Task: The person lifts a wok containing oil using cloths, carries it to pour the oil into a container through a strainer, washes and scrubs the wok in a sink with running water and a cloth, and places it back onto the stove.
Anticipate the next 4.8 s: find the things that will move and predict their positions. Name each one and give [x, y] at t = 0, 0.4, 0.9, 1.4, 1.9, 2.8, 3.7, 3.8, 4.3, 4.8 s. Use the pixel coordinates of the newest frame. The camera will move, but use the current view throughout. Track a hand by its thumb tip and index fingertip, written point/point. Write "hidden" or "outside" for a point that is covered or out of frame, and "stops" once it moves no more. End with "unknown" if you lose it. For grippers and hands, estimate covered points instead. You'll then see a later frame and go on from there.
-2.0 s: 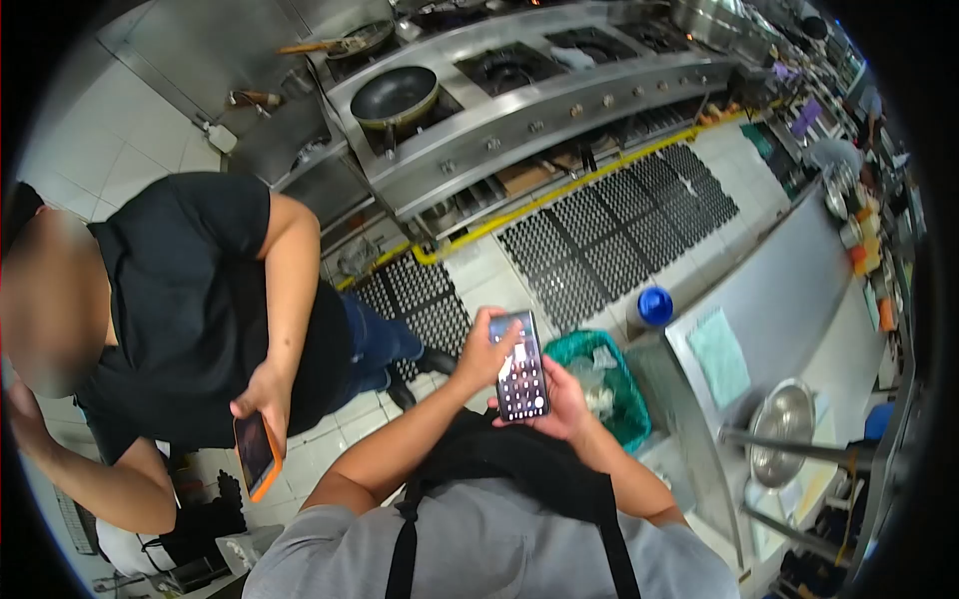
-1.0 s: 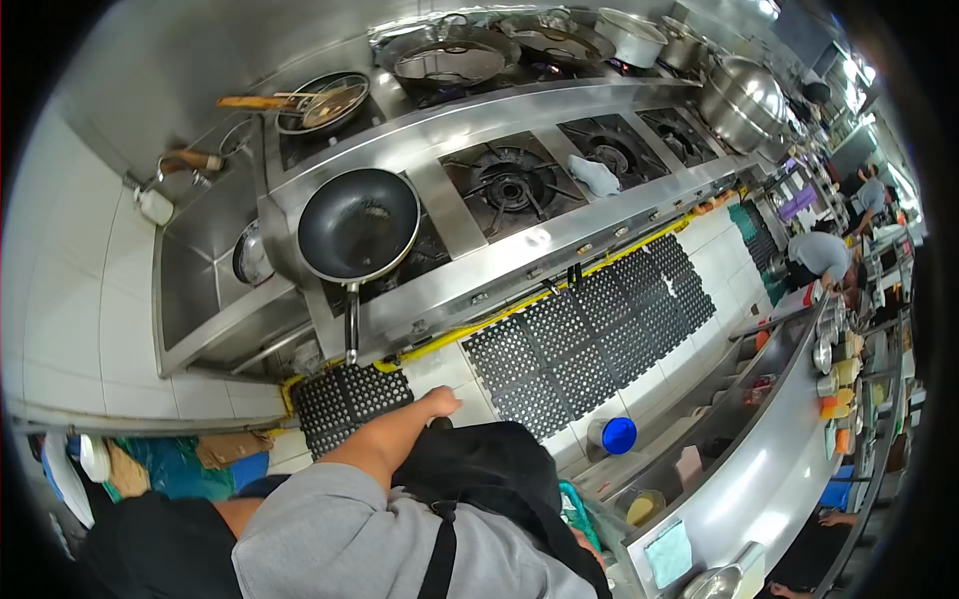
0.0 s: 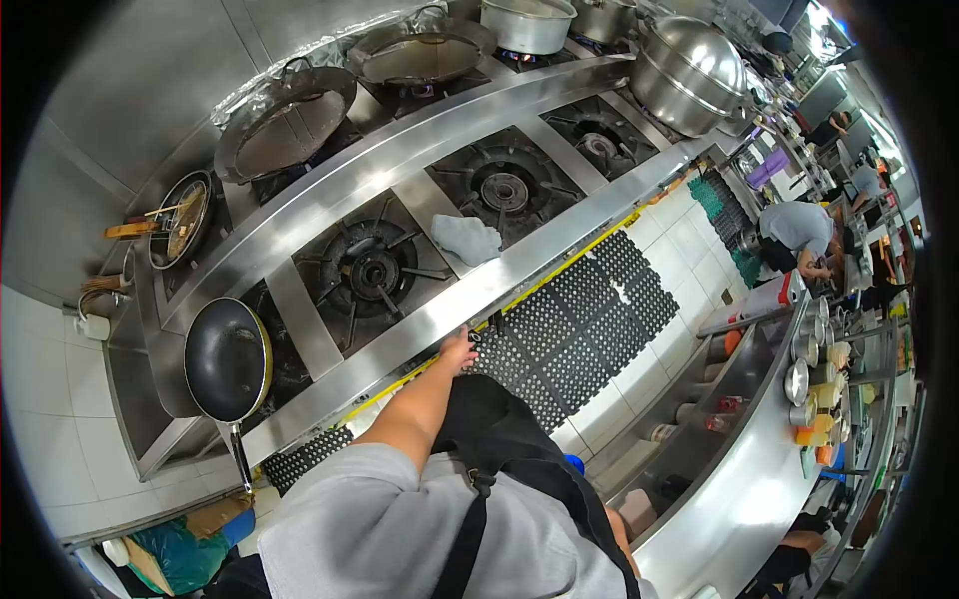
blue-gray cloth: [466, 238] [466, 238] [466, 238] [466, 238] [466, 238] [512, 321] [452, 408] [482, 421] [504, 407] [504, 378]
left hand: [465, 321]/[468, 335] [471, 318]/[475, 319] [487, 324]/[484, 335] [467, 392]/[459, 386] [479, 285]/[483, 261] [519, 291]/[509, 285] [407, 519]/[432, 462] [465, 482]/[470, 454] [504, 424]/[492, 423] [515, 417]/[504, 426]
right hand: [588, 507]/[588, 499] [575, 508]/[574, 503] [564, 499]/[562, 495] [577, 460]/[576, 462] [569, 476]/[566, 476] [547, 272]/[555, 268] [488, 409]/[464, 411] [495, 440]/[478, 435] [526, 411]/[499, 400] [505, 361]/[500, 354]

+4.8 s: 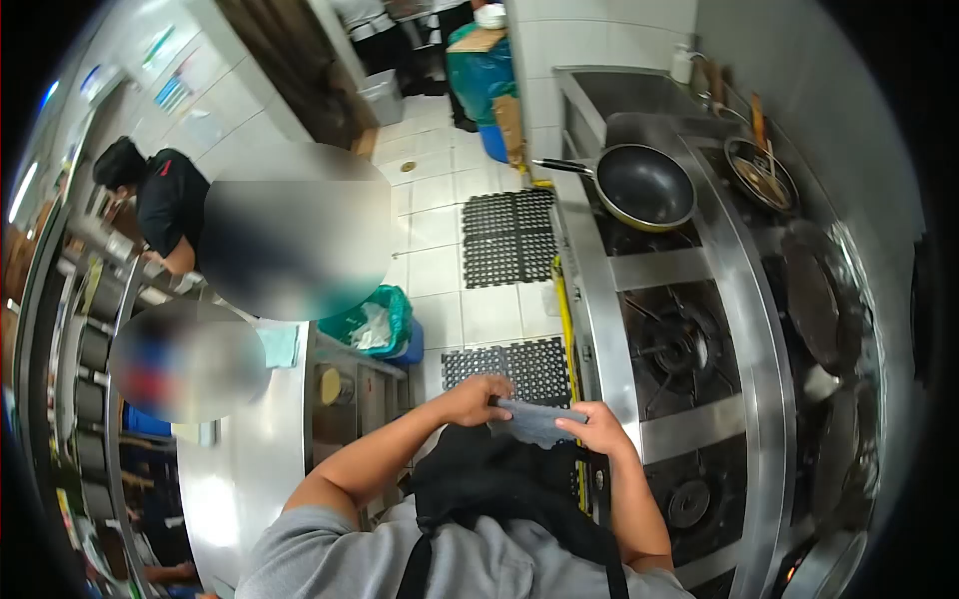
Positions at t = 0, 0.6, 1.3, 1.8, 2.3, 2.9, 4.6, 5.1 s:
blue-gray cloth: [536, 421] [519, 397] [478, 338] [583, 393] [687, 423] [885, 362] [420, 533] [417, 548]
mint green cloth: [277, 346] [277, 346] [352, 295] [444, 239] [659, 222] [768, 250] [613, 521] [534, 500]
left hand: [507, 403]/[505, 390] [423, 362]/[425, 361] [276, 346]/[266, 344] [435, 212]/[461, 218] [657, 205]/[663, 212] [774, 236]/[771, 247] [610, 548]/[594, 580] [562, 511]/[551, 545]
right hand: [559, 420]/[566, 420] [504, 398]/[493, 381] [422, 317]/[417, 310] [610, 377]/[607, 348] [743, 413]/[736, 392] [888, 328]/[891, 339] [373, 578]/[415, 582] [413, 566]/[433, 578]

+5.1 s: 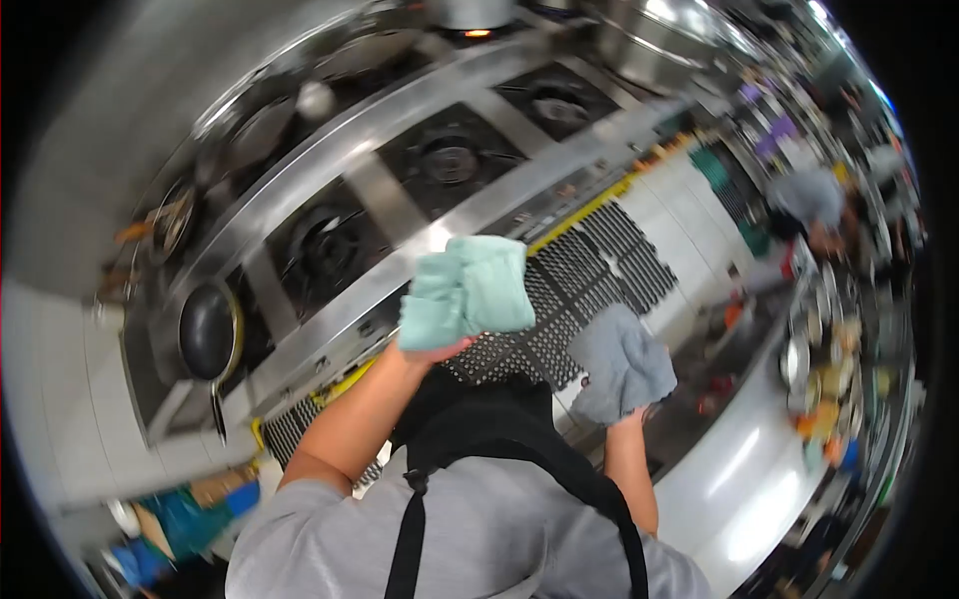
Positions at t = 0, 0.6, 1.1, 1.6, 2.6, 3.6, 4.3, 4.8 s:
blue-gray cloth: [620, 364] [413, 298] [353, 392] [416, 445] [347, 334] [359, 353] stops
mint green cloth: [468, 292] [333, 455] [545, 596] outside stops
left hand: [448, 258]/[491, 246] [317, 450]/[319, 458] outside [524, 596]/outside outside unknown
right hand: [628, 352]/[629, 327] [389, 267]/[379, 285] [310, 392]/[323, 421] [363, 436]/[379, 467] [319, 315]/[314, 347] [333, 350]/[329, 370] [316, 350]/[321, 385] [322, 344]/[324, 379]

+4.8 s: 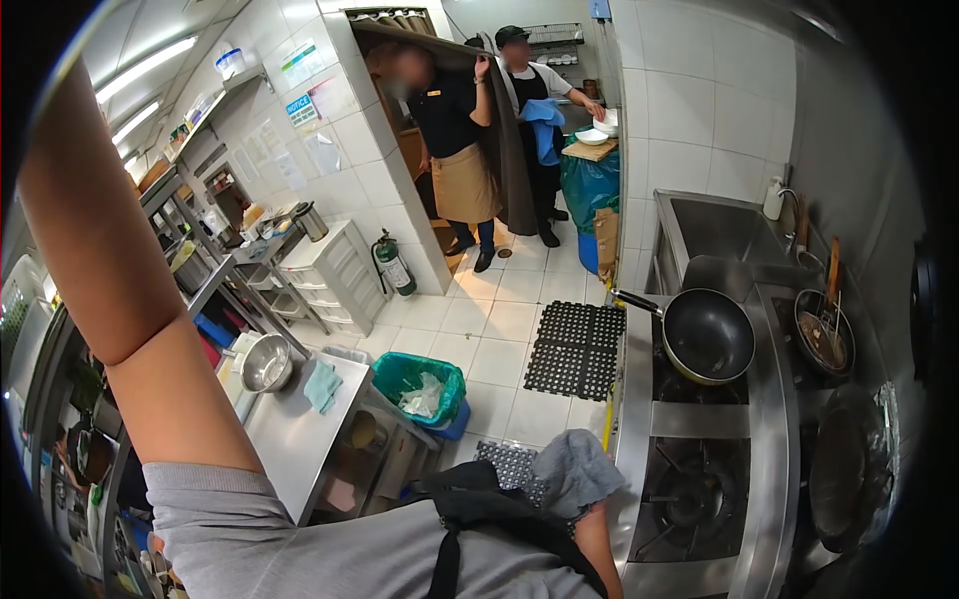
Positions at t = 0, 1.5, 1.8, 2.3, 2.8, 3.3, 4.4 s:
blue-gray cloth: [577, 472] [538, 478] [496, 499] [392, 550] [425, 590] outside outside
right hand: [611, 455]/[584, 435] [564, 454]/[540, 443] [526, 474]/[495, 461] [420, 533]/[386, 525] outside/[422, 586] outside outside

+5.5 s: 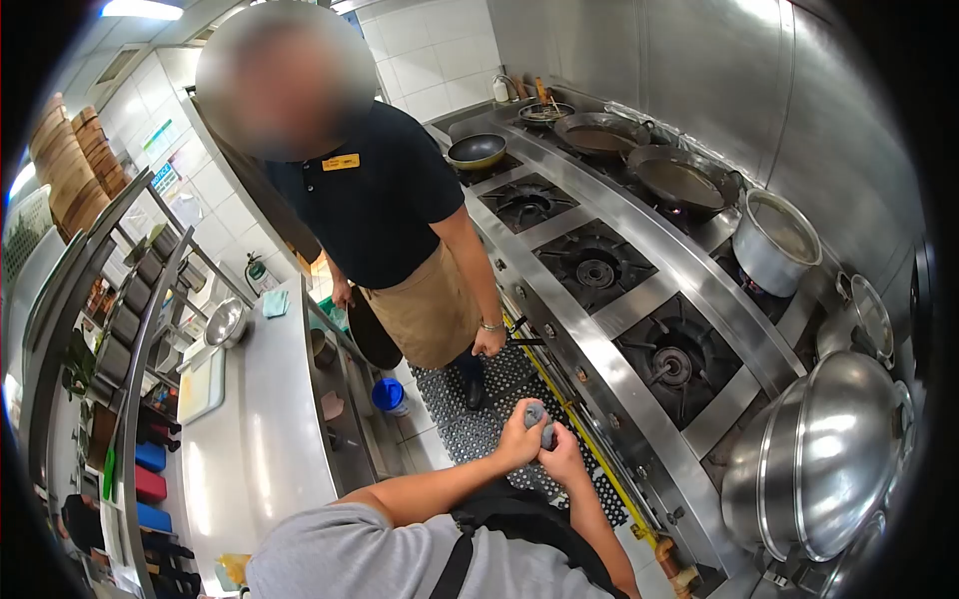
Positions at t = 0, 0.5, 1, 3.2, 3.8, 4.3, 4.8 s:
blue-gray cloth: [539, 424] [533, 425] [442, 378] hidden hidden [426, 409] [423, 380]
mauve cloth: hidden hidden hidden hidden hidden [601, 54] [537, 271]
left hand: [545, 412]/[538, 400] [514, 432]/[518, 428] [439, 348]/[457, 364] unknown
right hand: [531, 441]/[543, 435] [552, 422]/[562, 409] [437, 374]/[442, 361] unknown

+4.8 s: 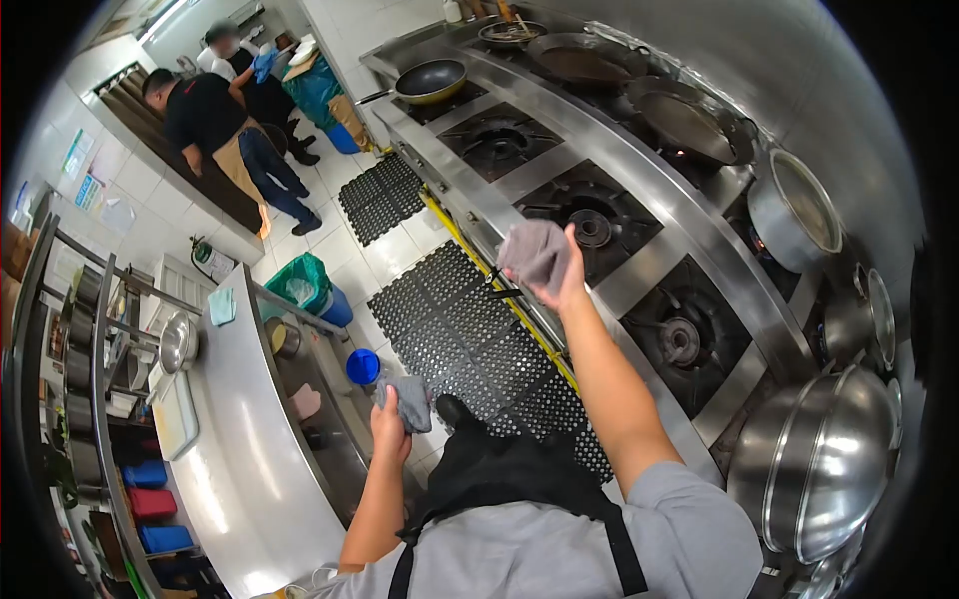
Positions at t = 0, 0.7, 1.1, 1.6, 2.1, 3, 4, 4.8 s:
blue-gray cloth: [406, 401] [322, 340] [346, 286] [344, 241] [324, 187] [447, 81] [534, 54] [503, 42]
mauve cloth: [535, 255] [375, 308] [380, 281] [380, 224] [354, 159] [583, 34] [656, 67] [631, 38]
two-handled wok of dark oil: [586, 63] [586, 63] [586, 63] [586, 63] [586, 63] [586, 63] [583, 67] [557, 47]
left hand: [388, 383]/[401, 380] [305, 333]/[310, 323] [328, 277]/[328, 276] [324, 236]/[329, 234] [321, 183]/[342, 175] [436, 71]/[455, 74] [530, 40]/[532, 55] [498, 29]/[501, 40]
right hand: [570, 219]/[525, 218] [383, 286]/[368, 291] [366, 264]/[357, 279] [373, 208]/[362, 223] [345, 161]/[347, 155] [588, 26]/[586, 29] [653, 45]/[655, 55] [621, 19]/[626, 31]

